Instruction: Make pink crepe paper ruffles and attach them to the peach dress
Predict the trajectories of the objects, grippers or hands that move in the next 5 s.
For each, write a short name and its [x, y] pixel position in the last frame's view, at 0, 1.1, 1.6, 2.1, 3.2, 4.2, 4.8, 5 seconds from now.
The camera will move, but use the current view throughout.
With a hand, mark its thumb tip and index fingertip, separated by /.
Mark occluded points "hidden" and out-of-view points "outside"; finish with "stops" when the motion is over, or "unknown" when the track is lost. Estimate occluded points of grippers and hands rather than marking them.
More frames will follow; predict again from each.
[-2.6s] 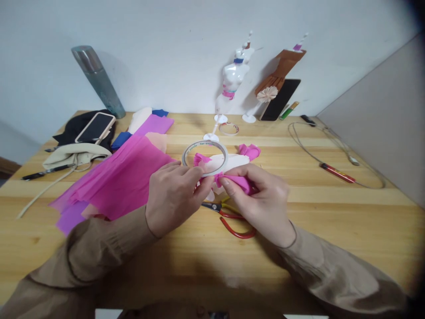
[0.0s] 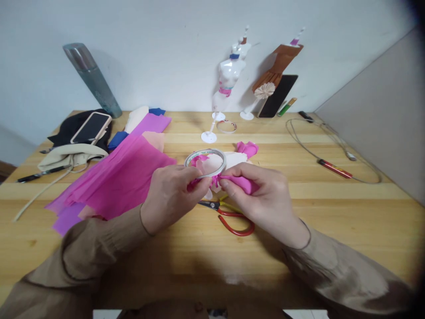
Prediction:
pink crepe paper ruffle strip: [230, 183] [229, 180] [231, 174] [232, 175] [232, 184] [234, 178] [234, 177] [230, 173]
right hand: [224, 179]/[222, 185] [220, 181]/[226, 182] [232, 165]/[236, 175] [222, 176]/[229, 175] [222, 177]/[224, 186] [223, 173]/[227, 181] stops

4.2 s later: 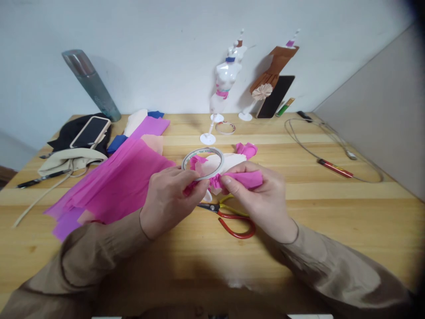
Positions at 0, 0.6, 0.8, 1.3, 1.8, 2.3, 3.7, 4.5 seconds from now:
pink crepe paper ruffle strip: [232, 181] [232, 179] [228, 176] [224, 171] [221, 171] [226, 175] [223, 179] [214, 177]
right hand: [221, 176]/[225, 184] [219, 175]/[227, 183] [220, 174]/[225, 181] [214, 181]/[219, 188] [221, 180]/[222, 180] [223, 173]/[227, 177] [213, 182]/[223, 186] [220, 171]/[228, 180]

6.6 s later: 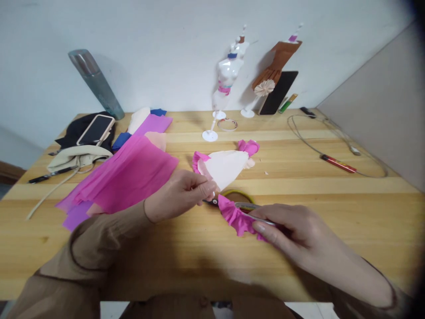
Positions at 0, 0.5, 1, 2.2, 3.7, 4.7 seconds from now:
roll of double-sided tape: [251, 212] [255, 227] [253, 217] [255, 209] [245, 215] hidden
pink crepe paper ruffle strip: [237, 219] [232, 233] [225, 212] [232, 215] [232, 218] [233, 219]
left hand: [219, 184]/[211, 204] [227, 195]/[230, 207] [218, 200]/[224, 185] [214, 191]/[234, 180] [216, 198]/[231, 197] [225, 203]/[226, 208]
right hand: [253, 222]/[248, 229] [265, 253]/[251, 243] [260, 230]/[246, 225] [259, 224]/[249, 211] [226, 210]/[232, 202] [230, 201]/[228, 196]

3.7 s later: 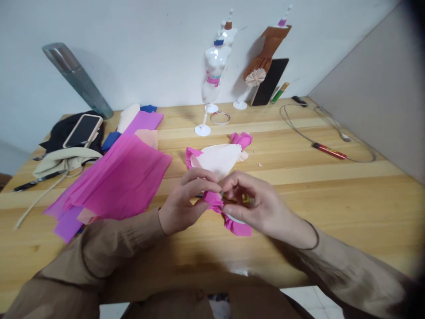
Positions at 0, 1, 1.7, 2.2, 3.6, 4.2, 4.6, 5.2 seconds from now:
roll of double-sided tape: [238, 209] hidden [229, 189] [229, 189] [234, 190] hidden hidden hidden
left hand: [209, 194]/[223, 192] [217, 198]/[218, 203] [219, 201]/[224, 205] [217, 200]/[217, 206] [218, 204]/[220, 211] [223, 205]/[216, 211] [222, 205]/[214, 210] [225, 203]/[214, 209]
right hand: [219, 205]/[224, 197] [222, 196]/[220, 191] [224, 200]/[217, 200] [223, 200]/[218, 203] [223, 203]/[222, 211] [221, 208]/[223, 214] stops

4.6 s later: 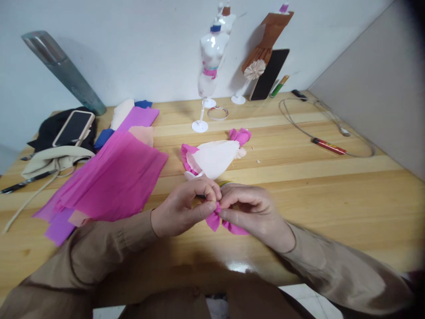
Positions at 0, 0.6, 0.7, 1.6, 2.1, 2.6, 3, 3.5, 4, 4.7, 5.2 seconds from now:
roll of double-sided tape: hidden hidden hidden [235, 217] [232, 211] [245, 205] [237, 193] [237, 189] [245, 199] [235, 208] [232, 202]
pink crepe paper ruffle strip: [221, 220] [222, 221] [222, 221] [219, 215] [218, 212] [232, 199] [221, 181] [213, 173] [231, 184] [220, 206] [216, 202]
left hand: [219, 206]/[211, 211] [222, 204]/[210, 210] [223, 203]/[211, 209] [218, 195]/[213, 203] [216, 193]/[209, 201] [184, 151]/[188, 161] [179, 146]/[191, 159] [190, 138]/[197, 160] [185, 140]/[194, 166] [209, 199]/[207, 192] [210, 192]/[195, 193]
right hand: [217, 211]/[221, 218] [218, 212]/[222, 215] [218, 211]/[223, 214] [216, 203]/[220, 205] [218, 197]/[212, 196] [234, 177]/[239, 188] [217, 156]/[225, 164] [221, 158]/[218, 155] [239, 165]/[236, 167] [224, 191]/[209, 203] [226, 192]/[209, 187]

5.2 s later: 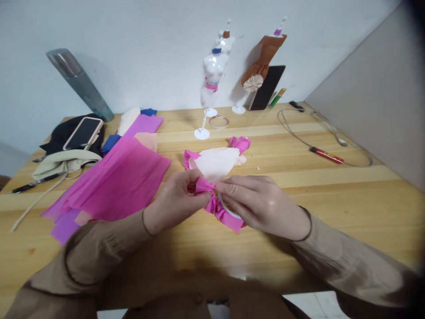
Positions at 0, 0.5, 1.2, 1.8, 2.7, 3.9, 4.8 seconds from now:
roll of double-sided tape: [232, 206] [227, 188] [231, 196] [237, 191] [237, 194] [243, 212] [239, 209]
pink crepe paper ruffle strip: [216, 206] [216, 205] [212, 212] [216, 186] [207, 185] [214, 197] [212, 196]
left hand: [212, 195]/[197, 196] [215, 200]/[207, 192] [204, 208]/[203, 212] [200, 167]/[194, 166] [194, 162]/[190, 165] [213, 180]/[206, 185] [212, 179]/[204, 185]
right hand: [227, 196]/[211, 191] [227, 200]/[211, 192] [221, 209]/[228, 210] [232, 202]/[246, 210] [229, 195]/[239, 210] [214, 184]/[213, 173] [213, 176]/[210, 176]

